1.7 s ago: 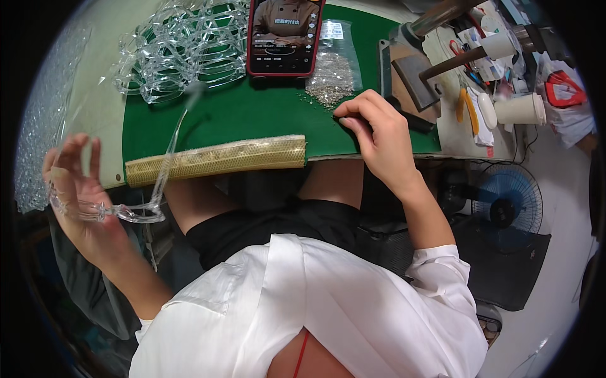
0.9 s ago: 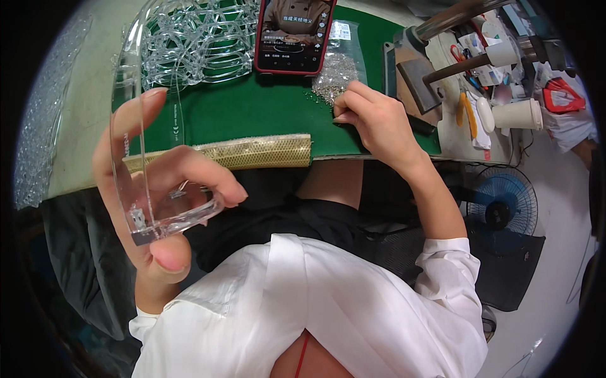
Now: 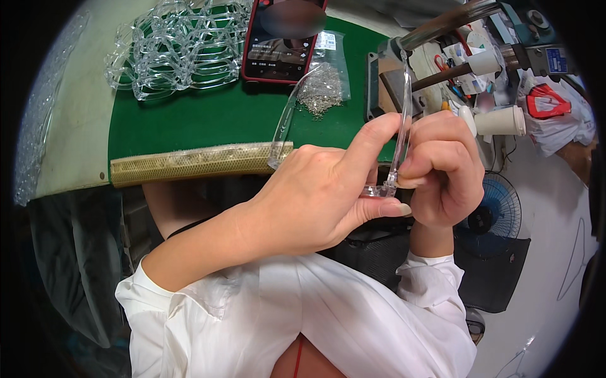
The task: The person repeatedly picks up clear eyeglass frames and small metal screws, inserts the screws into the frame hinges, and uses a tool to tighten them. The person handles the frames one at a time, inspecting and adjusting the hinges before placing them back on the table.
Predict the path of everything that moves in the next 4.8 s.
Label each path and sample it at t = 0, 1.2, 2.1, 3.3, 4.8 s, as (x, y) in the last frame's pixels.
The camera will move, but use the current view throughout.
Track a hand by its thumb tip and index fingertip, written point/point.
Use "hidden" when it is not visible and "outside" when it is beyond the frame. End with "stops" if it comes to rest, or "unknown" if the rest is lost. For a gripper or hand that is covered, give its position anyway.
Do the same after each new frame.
clear eyeglass frame: (365, 187) (385, 183) (464, 120) (495, 76) (67, 117)
left hand: (391, 209)/(389, 116) (413, 213)/(395, 116) (433, 141)/(429, 98) (454, 86)/(441, 84) unknown
right hand: (389, 173)/(406, 156) (396, 180)/(411, 154) (450, 124)/(441, 106) unknown

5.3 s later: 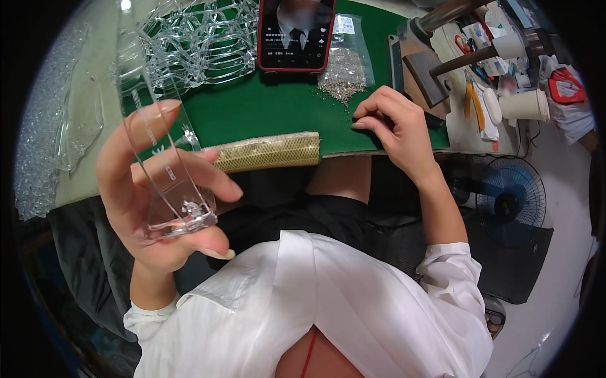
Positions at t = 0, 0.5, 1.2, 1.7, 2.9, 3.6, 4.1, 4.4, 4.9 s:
clear eyeglass frame: (180, 213) (178, 189) (361, 192) (378, 175) (391, 175) (323, 171) (354, 175) (380, 185) (383, 180)
left hand: (221, 266)/(140, 96) (198, 213)/(141, 97) (381, 214)/(391, 98) (397, 193)/(405, 101) (413, 198)/(416, 99) (394, 218)/(334, 25) (394, 211)/(392, 77) (397, 218)/(414, 106) (409, 219)/(417, 110)
right hand: (361, 121)/(364, 114) (354, 118)/(362, 116) (439, 138)/(434, 135) (419, 164)/(438, 149) (429, 166)/(444, 146) (375, 124)/(379, 120) (378, 121)/(383, 120) (438, 199)/(445, 154) (433, 193)/(442, 150)

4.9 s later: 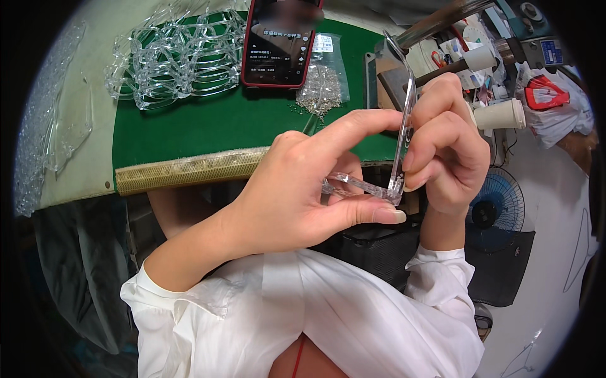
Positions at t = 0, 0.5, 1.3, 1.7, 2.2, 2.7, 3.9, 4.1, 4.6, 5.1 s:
clear eyeglass frame: (355, 186) (418, 124) (467, 64) (465, 65) (154, 192) (136, 195) (283, 186) (336, 186) (372, 181) (373, 179)
left hand: (380, 221)/(387, 121) (421, 134)/(431, 87) (456, 82)/(454, 77) (451, 82)/(454, 73) (102, 126)/(68, 89) (92, 202)/(118, 89) (309, 215)/(257, 68) (370, 207)/(336, 83) (400, 207)/(393, 110) (401, 203)/(394, 113)
right hand: (400, 194)/(408, 155) (443, 129)/(439, 107) unknown

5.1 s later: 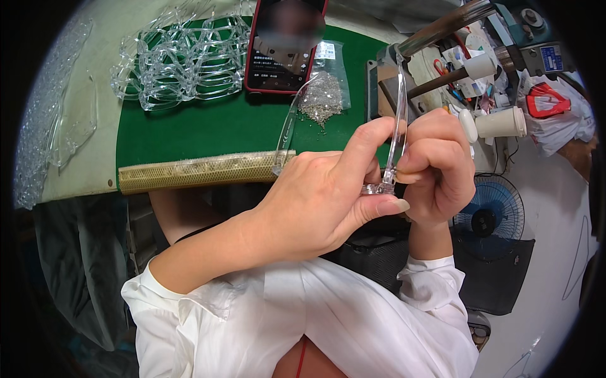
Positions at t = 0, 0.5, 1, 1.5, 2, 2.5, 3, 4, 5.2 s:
clear eyeglass frame: (369, 186) (372, 189) (376, 185) (374, 183) (374, 183) (379, 186) (373, 171) stops
left hand: (397, 210)/(391, 121) (397, 211)/(389, 119) (407, 207)/(392, 123) (404, 204)/(387, 122) (406, 205)/(385, 122) (406, 211)/(382, 123) (400, 188)/(385, 110) stops
right hand: (387, 169)/(402, 153) (390, 172)/(402, 155) (390, 178)/(404, 156) (386, 168)/(404, 152) (385, 175)/(410, 150) (393, 168)/(414, 149) (386, 255)/(394, 145) (385, 235)/(390, 134) (385, 236)/(397, 136)

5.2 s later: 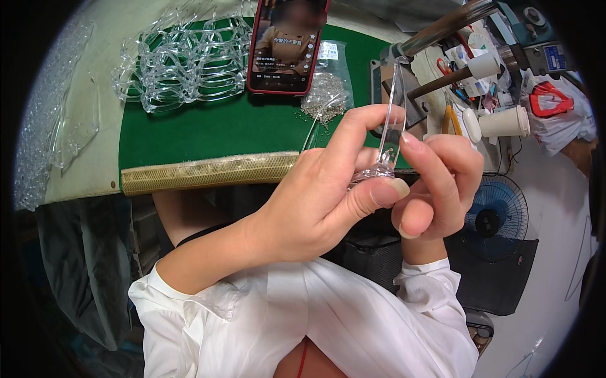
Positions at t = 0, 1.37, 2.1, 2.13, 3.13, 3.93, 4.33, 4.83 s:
clear eyeglass frame: (375, 171) (369, 165) (370, 166) (369, 166) (370, 166) (433, 158) (421, 153) (426, 152)
left hand: (401, 188)/(388, 113) (396, 177)/(383, 107) (396, 182)/(383, 111) (397, 182)/(383, 111) (398, 181)/(381, 107) (427, 171)/(395, 91) stops
right hand: (389, 238)/(401, 137) (369, 232)/(389, 128) (378, 248)/(396, 134) (378, 250)/(396, 135) (370, 242)/(395, 137) (399, 160)/(415, 131) (397, 163)/(410, 127) (400, 161)/(413, 125)

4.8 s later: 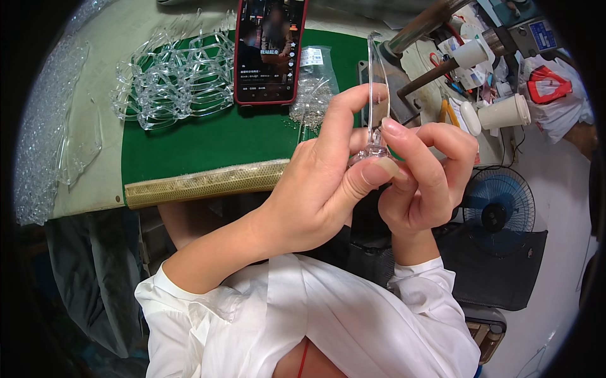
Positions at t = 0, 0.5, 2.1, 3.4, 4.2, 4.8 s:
clear eyeglass frame: (371, 153) (373, 151) (451, 71) (85, 149) stops
clear eyeglass frame: hidden hidden hidden (145, 45) (89, 96) (207, 204)
left hand: (396, 167)/(371, 87) (399, 161)/(371, 82) (449, 89)/(430, 91) (162, 32)/(165, 17) unknown
right hand: (378, 163)/(388, 125) (398, 157)/(395, 118) unknown

